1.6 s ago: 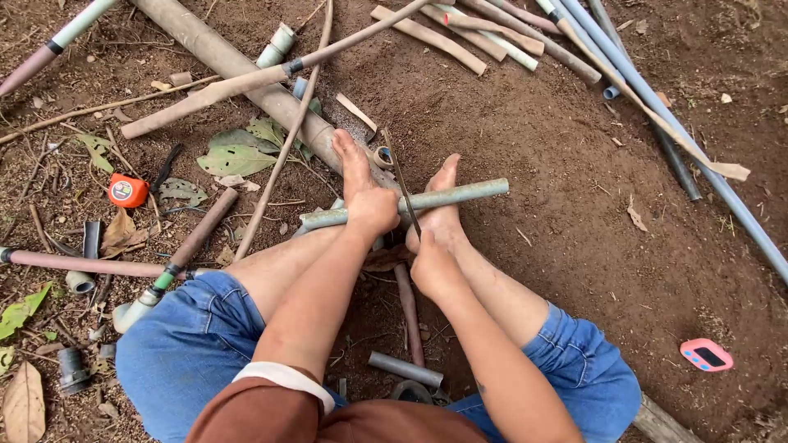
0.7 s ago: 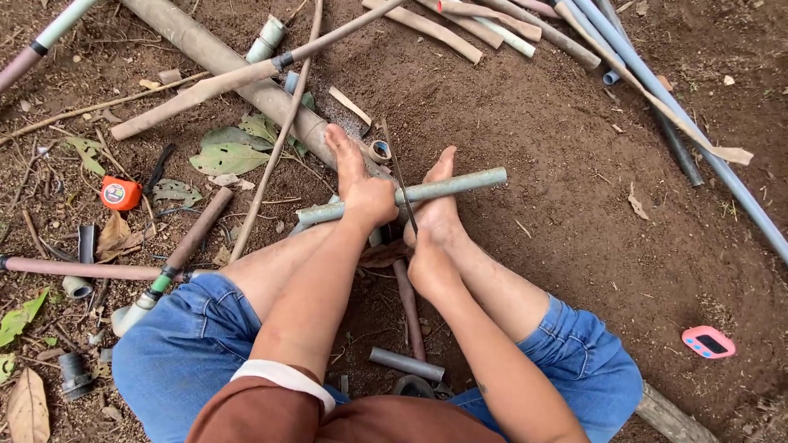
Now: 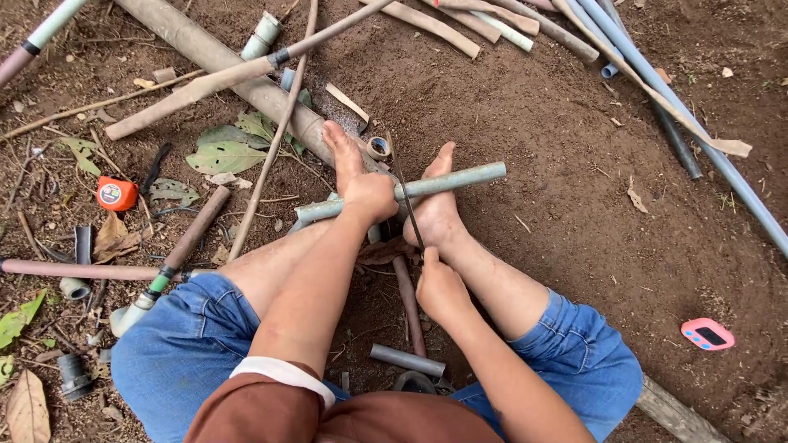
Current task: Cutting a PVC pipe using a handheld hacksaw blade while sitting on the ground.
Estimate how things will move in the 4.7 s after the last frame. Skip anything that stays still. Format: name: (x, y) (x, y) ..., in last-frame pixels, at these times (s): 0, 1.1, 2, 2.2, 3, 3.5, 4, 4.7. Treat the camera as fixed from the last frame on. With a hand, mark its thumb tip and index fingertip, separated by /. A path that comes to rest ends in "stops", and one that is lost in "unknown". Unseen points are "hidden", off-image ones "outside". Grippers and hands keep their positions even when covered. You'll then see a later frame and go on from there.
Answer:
hacksaw with black handle: (406, 201) (403, 183) (406, 192) (397, 176) (406, 200) (396, 167) (402, 172) (399, 181)
left hand: (390, 207)/(383, 198) (394, 213)/(392, 207) (393, 210)/(390, 204) (390, 210)/(389, 205) (389, 211)/(389, 209) (390, 209)/(387, 203) (379, 192)/(340, 130) (393, 211)/(388, 205)
right hand: (456, 153)/(429, 169) (427, 219)/(410, 255) (430, 257)/(432, 249) (419, 213)/(454, 150) (461, 156)/(432, 172) (416, 231)/(416, 215) (410, 235)/(421, 207) (421, 218)/(458, 157)

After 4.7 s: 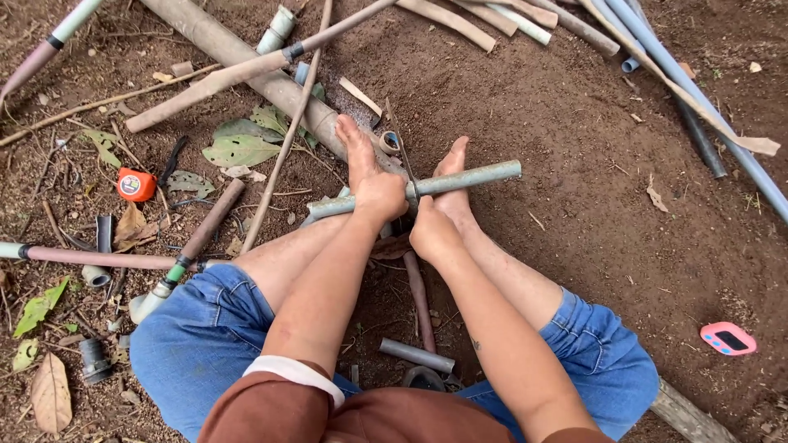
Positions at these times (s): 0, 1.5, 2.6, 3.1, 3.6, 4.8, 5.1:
hacksaw with black handle: (408, 166) (448, 262) (424, 193) (428, 178) (408, 184) (429, 185) (436, 197)
left hand: (401, 197)/(396, 190) (405, 210)/(397, 187) (392, 207)/(378, 192) (387, 206)/(372, 192) (389, 203)/(375, 190) (418, 204)/(408, 182) (412, 192)/(408, 173)
right hand: (429, 204)/(469, 141) (460, 308)/(449, 289) (443, 259)/(443, 234) (438, 238)/(439, 211) (426, 240)/(423, 213) (438, 251)/(442, 244) (447, 268)/(453, 251)

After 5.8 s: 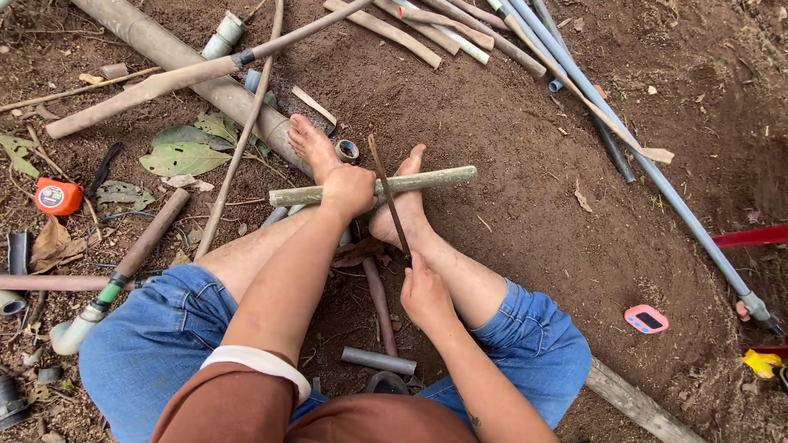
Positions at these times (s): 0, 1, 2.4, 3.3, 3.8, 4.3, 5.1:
hacksaw with black handle: (390, 204) (382, 177) (380, 187) (384, 196) (380, 175) (373, 189) (383, 192)
left hand: (369, 198)/(361, 189) (361, 194)/(357, 190) (358, 192)/(354, 189) (356, 193)/(353, 189) (346, 186)/(300, 125) (359, 199)/(354, 197) (359, 195)/(355, 192)
right hand: (430, 149)/(376, 162) (395, 239)/(398, 235) (395, 248)/(398, 241) (426, 137)/(369, 165) (386, 230)/(394, 217) (397, 250)/(398, 242) (402, 250)/(405, 246)

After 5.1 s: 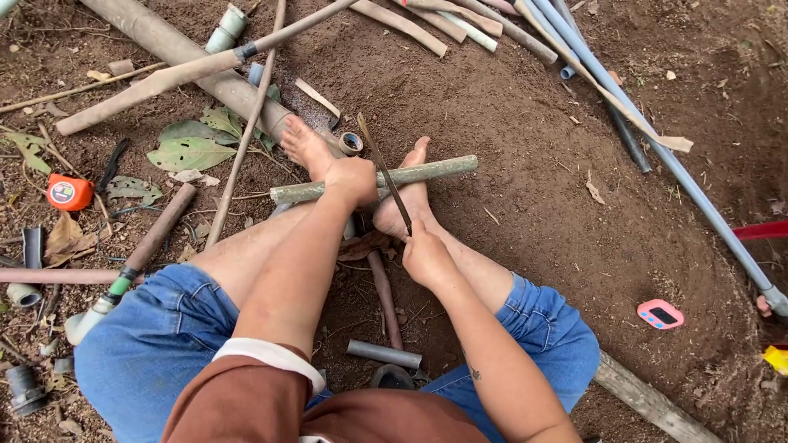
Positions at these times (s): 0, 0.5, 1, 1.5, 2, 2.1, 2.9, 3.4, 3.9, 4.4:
hacksaw with black handle: (389, 183) (391, 191) (400, 218) (377, 166) (386, 184) (384, 180) (381, 181) (363, 151) (365, 157) (358, 169)
left hand: (366, 187)/(361, 184) (368, 191)/(360, 184) (367, 193)/(359, 186) (364, 195)/(357, 189) (362, 191)/(354, 185) (362, 195)/(355, 189) (366, 195)/(358, 187) (359, 198)/(352, 198) (354, 190)/(333, 175) (348, 192)/(340, 193)
right hand: (408, 243)/(411, 238) (411, 253)/(411, 249) (439, 133)/(383, 155) (396, 230)/(396, 221) (408, 245)/(411, 241) (407, 243)/(408, 237) (396, 235)/(397, 228) (384, 210)/(386, 200) (379, 208)/(384, 202) (383, 200)/(394, 182)

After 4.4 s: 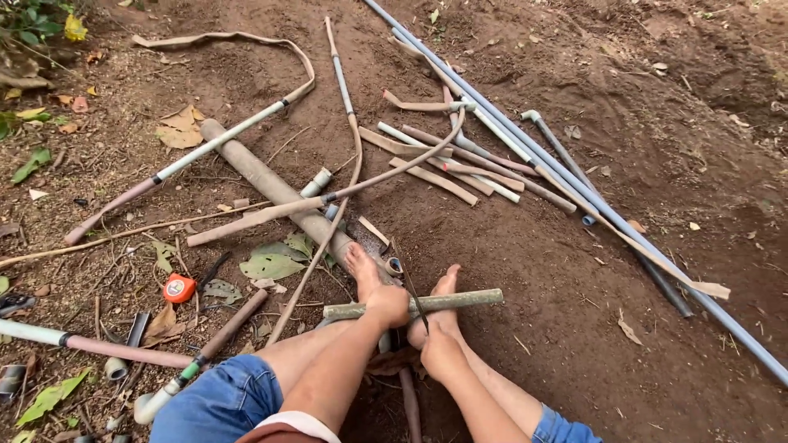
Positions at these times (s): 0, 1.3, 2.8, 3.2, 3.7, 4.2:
hacksaw with black handle: (411, 290) (415, 310) (420, 314) (418, 310) (413, 286) (412, 285)
left hand: (401, 312)/(395, 313) (390, 304)/(386, 309) (399, 313)/(393, 312) (400, 315)/(394, 314) (393, 300)/(367, 271) (391, 268)/(366, 272)
right hand: (431, 319)/(442, 305) (443, 337)/(434, 330) (434, 363)/(434, 361) (429, 361)/(430, 353) (422, 339)/(425, 335) (422, 333)/(423, 329)

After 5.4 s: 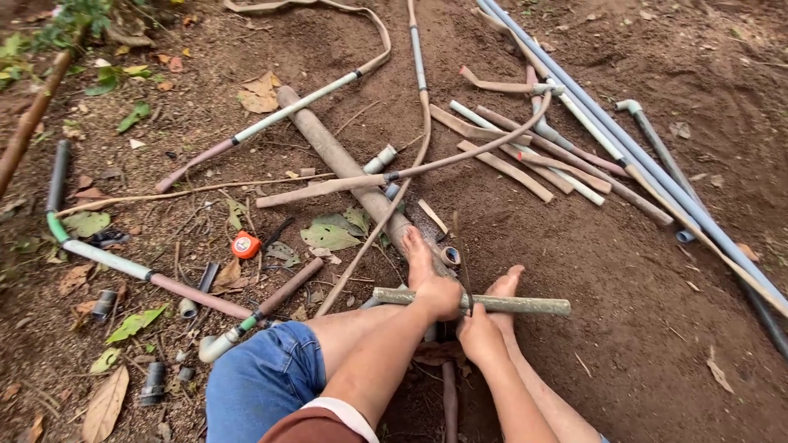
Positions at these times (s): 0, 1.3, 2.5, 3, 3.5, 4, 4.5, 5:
grey-green PVC pipe: (472, 302) (459, 292) (459, 321) (459, 317) (465, 313) (463, 315) (458, 309) (458, 309)
hacksaw with black handle: (465, 268) (467, 313) (478, 364) (481, 335) (472, 298) (470, 311) (467, 310) (472, 334)
left hand: (452, 305)/(446, 304) (446, 300)/(441, 298) (442, 335)/(446, 279) (450, 327)/(444, 307) (446, 321)/(447, 307) (448, 321)/(452, 307) (451, 316)/(446, 307) (449, 312)/(445, 307)
right hand: (468, 321)/(473, 317) (471, 375)/(475, 364) (496, 435)/(480, 432) (495, 409)/(497, 398) (475, 356)/(480, 346) (473, 380)/(478, 372) (469, 375)/(473, 368) (480, 404)/(479, 402)

